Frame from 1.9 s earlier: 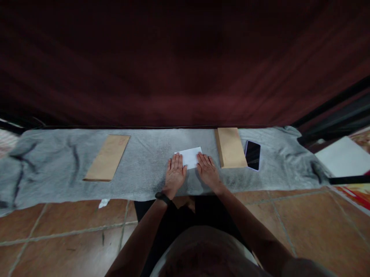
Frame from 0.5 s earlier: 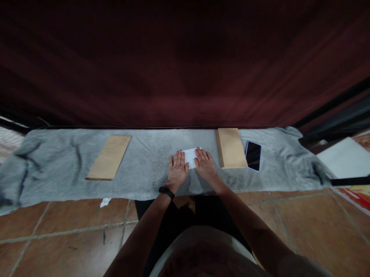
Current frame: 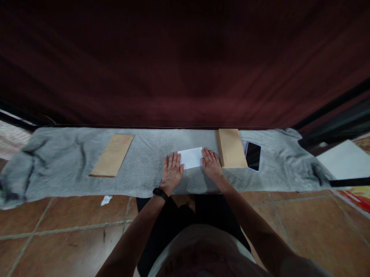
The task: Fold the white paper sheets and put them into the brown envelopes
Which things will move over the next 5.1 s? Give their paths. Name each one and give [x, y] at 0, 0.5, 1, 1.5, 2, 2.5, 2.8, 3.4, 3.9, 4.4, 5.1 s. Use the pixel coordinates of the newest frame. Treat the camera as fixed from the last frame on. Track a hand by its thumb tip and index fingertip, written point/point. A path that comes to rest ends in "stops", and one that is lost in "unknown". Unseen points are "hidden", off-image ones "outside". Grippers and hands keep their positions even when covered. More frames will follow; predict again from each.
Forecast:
left hand: [182, 166]/[180, 155] [181, 166]/[179, 156] [181, 166]/[179, 155] [181, 167]/[178, 156] [190, 160]/[192, 158] [187, 170]/[189, 172] [188, 178]/[188, 167] [184, 179]/[179, 166] [187, 174]/[184, 161] [189, 172]/[190, 160] [182, 171]/[181, 158]
right hand: [204, 160]/[203, 151] [189, 168]/[188, 159] [201, 165]/[202, 156] [203, 158]/[202, 159] [196, 154]/[192, 153] [195, 172]/[189, 166] [192, 171]/[187, 165] [195, 175]/[195, 163] [197, 174]/[197, 162] [192, 170]/[190, 160] [192, 168]/[192, 157]

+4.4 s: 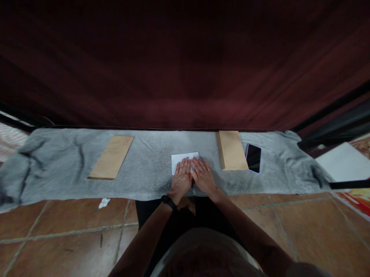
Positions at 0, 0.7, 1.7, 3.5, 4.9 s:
folded white paper sheet: [186, 164] [185, 163] [185, 164] [204, 162] [205, 160]
brown envelope: [112, 157] [112, 157] [112, 157] hidden [172, 179]
left hand: [190, 174]/[191, 162] [183, 173]/[181, 160] [176, 167]/[175, 156] unknown
right hand: [193, 172]/[191, 162] [193, 170]/[193, 159] [192, 164]/[193, 154] [207, 169]/[202, 172] [200, 181]/[198, 178]

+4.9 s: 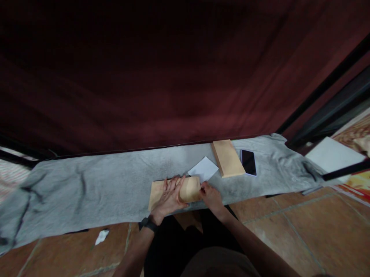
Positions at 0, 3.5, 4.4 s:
brown envelope: [175, 192] [186, 196] [171, 193]
left hand: [187, 206]/[184, 177] [181, 204]/[187, 183] [170, 206]/[164, 183]

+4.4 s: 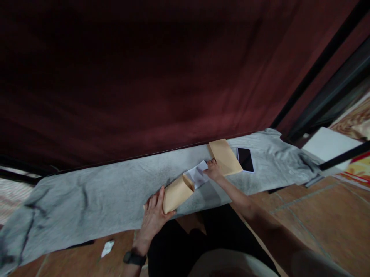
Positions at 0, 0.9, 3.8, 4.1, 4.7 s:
brown envelope: [170, 197] [169, 198] [183, 178] stops
left hand: [171, 210]/[163, 187] [171, 208]/[162, 188] [196, 195]/[199, 180] [199, 198]/[200, 187] [195, 197]/[199, 190]
right hand: [205, 172]/[206, 166] [210, 173]/[213, 175] [196, 183]/[197, 184] [203, 190]/[203, 189] [203, 192]/[196, 186]

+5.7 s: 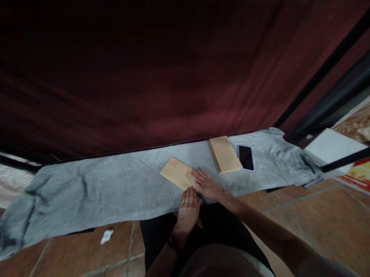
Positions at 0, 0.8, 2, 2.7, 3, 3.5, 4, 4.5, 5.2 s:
brown envelope: [182, 175] [182, 175] [182, 175] [182, 175] [182, 175] [182, 175] [182, 176] [187, 170] [187, 176]
left hand: [196, 201]/[196, 191] [202, 202]/[197, 188] [195, 193]/[197, 183] [187, 172]/[184, 162] [175, 168]/[171, 160] [194, 187]/[194, 176] [183, 185]/[178, 184] [191, 173]/[192, 165] [182, 165]/[180, 157]
right hand: [195, 184]/[190, 175] [167, 172]/[161, 167] [201, 195]/[195, 184] [201, 196]/[195, 183] [201, 196]/[195, 183] [200, 196]/[195, 185] [199, 198]/[194, 183] [198, 178]/[198, 183] [198, 184]/[197, 187]

